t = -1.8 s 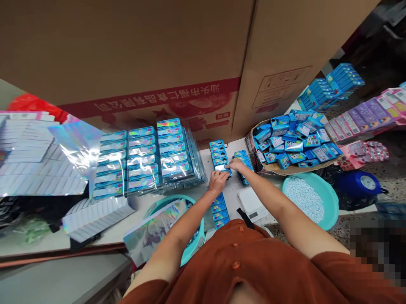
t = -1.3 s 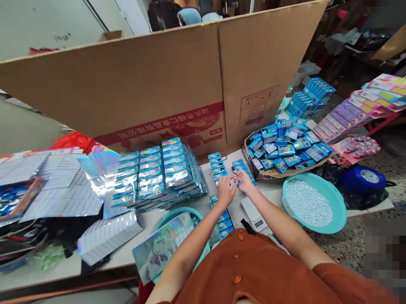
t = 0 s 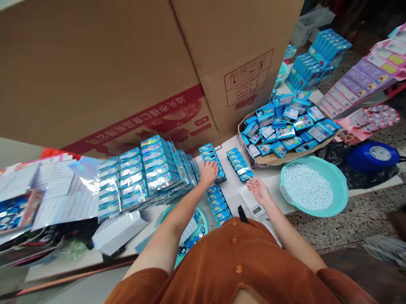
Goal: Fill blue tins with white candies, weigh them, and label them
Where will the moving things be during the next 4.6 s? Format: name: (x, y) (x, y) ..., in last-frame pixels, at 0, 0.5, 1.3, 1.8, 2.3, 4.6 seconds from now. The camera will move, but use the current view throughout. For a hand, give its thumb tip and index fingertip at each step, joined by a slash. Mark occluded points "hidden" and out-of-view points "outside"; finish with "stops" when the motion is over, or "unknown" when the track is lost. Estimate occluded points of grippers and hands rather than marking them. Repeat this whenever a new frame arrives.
left hand: (218, 167)/(219, 164) (196, 206)/(197, 202) unknown
right hand: (257, 178)/(251, 179) (255, 192)/(251, 195) (226, 223)/(225, 217) unknown

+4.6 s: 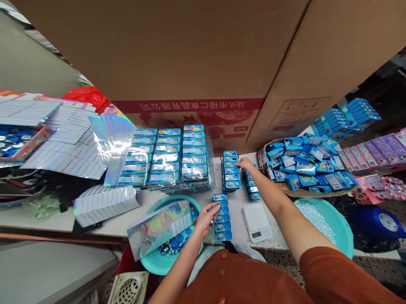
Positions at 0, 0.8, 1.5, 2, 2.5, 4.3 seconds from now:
handful of round blue caps: hidden (227, 180) (231, 205) (223, 218) (222, 229) (196, 241)
left hand: (221, 205)/(219, 206) (237, 176)/(234, 177) (233, 195)/(232, 196) (224, 204)/(228, 205) (223, 215)/(227, 216) (197, 235)/(195, 233)
right hand: (231, 164)/(238, 165) (237, 162)/(235, 163) (230, 154)/(235, 153) (229, 152)/(236, 153) (234, 153)/(237, 153) (236, 159)/(239, 160)

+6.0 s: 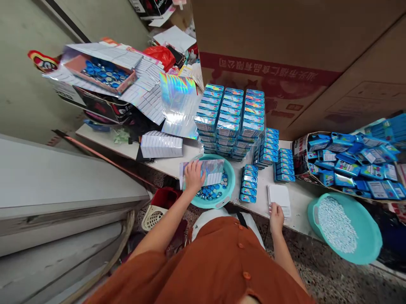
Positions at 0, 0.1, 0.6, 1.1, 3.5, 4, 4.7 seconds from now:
holographic sticker sheet: (203, 173) (203, 173) (214, 175) (217, 188) hidden (212, 180) (206, 176)
left hand: (204, 172)/(202, 163) (205, 169)/(203, 158) (202, 187)/(202, 182) (199, 187)/(176, 168) unknown
right hand: (274, 204)/(271, 204) (271, 203)/(268, 203) (237, 197)/(235, 189) (236, 200)/(235, 200) unknown

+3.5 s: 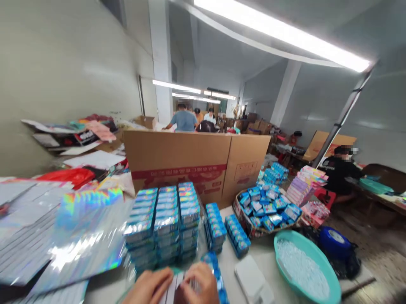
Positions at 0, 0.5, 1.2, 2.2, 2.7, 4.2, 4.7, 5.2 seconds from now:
row of blue tins: (216, 274) (216, 274) (216, 274) (216, 274) (219, 279) (235, 287) (231, 282) (230, 280)
holographic label strip: hidden (226, 303) outside outside (269, 302) (247, 260) (231, 248) (245, 301)

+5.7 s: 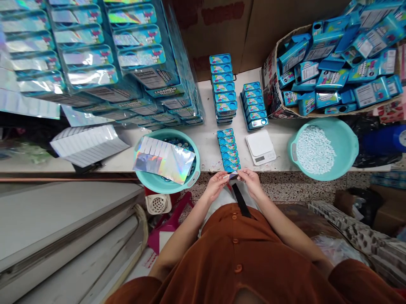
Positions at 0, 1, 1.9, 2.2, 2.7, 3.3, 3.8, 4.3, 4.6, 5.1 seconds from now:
holographic sticker sheet: (164, 159) (164, 159) (164, 159) (164, 159) (164, 159) (164, 159) (170, 163) (153, 174) (152, 176) (158, 167)
holographic label strip: (233, 176) (229, 175) (228, 169) stops
left hand: (229, 177)/(227, 173) (225, 175)/(221, 170) (225, 170)/(220, 165) (225, 170)/(220, 166) (224, 169)/(221, 166) (205, 176)/(206, 175) (166, 151)/(167, 149) (154, 156)/(155, 159) (153, 152)/(154, 158) (161, 148)/(163, 151)
right hand: (238, 172)/(238, 173) (234, 175)/(232, 176) (233, 168)/(233, 171) (232, 168)/(233, 172) (232, 168)/(235, 171) (242, 167)/(246, 168) (216, 171)/(217, 165) (160, 161)/(156, 153) (159, 162)/(155, 156) (167, 161)/(168, 160)

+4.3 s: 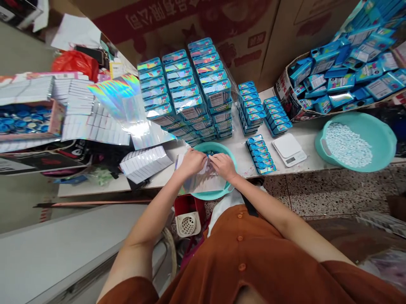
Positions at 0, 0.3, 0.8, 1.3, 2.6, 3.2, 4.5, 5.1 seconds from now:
holographic sticker sheet: (203, 177) (202, 179) (206, 171) (203, 162) (206, 162) (206, 162) (207, 165) (201, 181)
holographic label strip: hidden hidden (215, 156) (263, 168) (263, 162) stops
left hand: (208, 158)/(206, 162) (206, 155)/(205, 161) (211, 152)/(210, 156) (230, 156)/(229, 151) (259, 164)/(257, 165) (260, 163)/(257, 165) (212, 155)/(212, 156) (212, 160)/(214, 162)
right hand: (211, 163)/(207, 157) (211, 163)/(206, 159) (218, 161)/(216, 162) (267, 168)/(266, 171) (269, 162)/(268, 164) (270, 162)/(268, 164) (258, 159)/(258, 157) (215, 165)/(210, 157)

